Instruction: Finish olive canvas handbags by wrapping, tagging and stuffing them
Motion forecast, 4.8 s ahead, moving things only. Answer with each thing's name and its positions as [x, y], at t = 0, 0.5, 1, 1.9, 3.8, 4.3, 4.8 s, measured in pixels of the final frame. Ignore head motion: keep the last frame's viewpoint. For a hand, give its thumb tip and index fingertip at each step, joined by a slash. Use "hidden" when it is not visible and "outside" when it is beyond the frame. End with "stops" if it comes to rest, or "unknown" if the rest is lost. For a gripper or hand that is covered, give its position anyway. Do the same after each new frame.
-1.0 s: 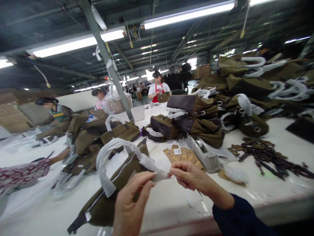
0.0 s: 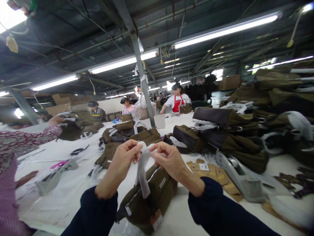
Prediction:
small piece of clear tape: [146, 150] [152, 152] [151, 153] [147, 155] hidden hidden [150, 155]
left hand: [143, 144]/[140, 148] [149, 152]/[146, 156] [151, 152]/[148, 155] [147, 150]/[145, 150] [155, 160]/[160, 150] [154, 165]/[155, 147] [161, 164]/[155, 145]
right hand: [151, 154]/[160, 159] [156, 152]/[157, 158] [154, 154]/[156, 160] [149, 152]/[150, 157] [149, 153]/[148, 160] unknown

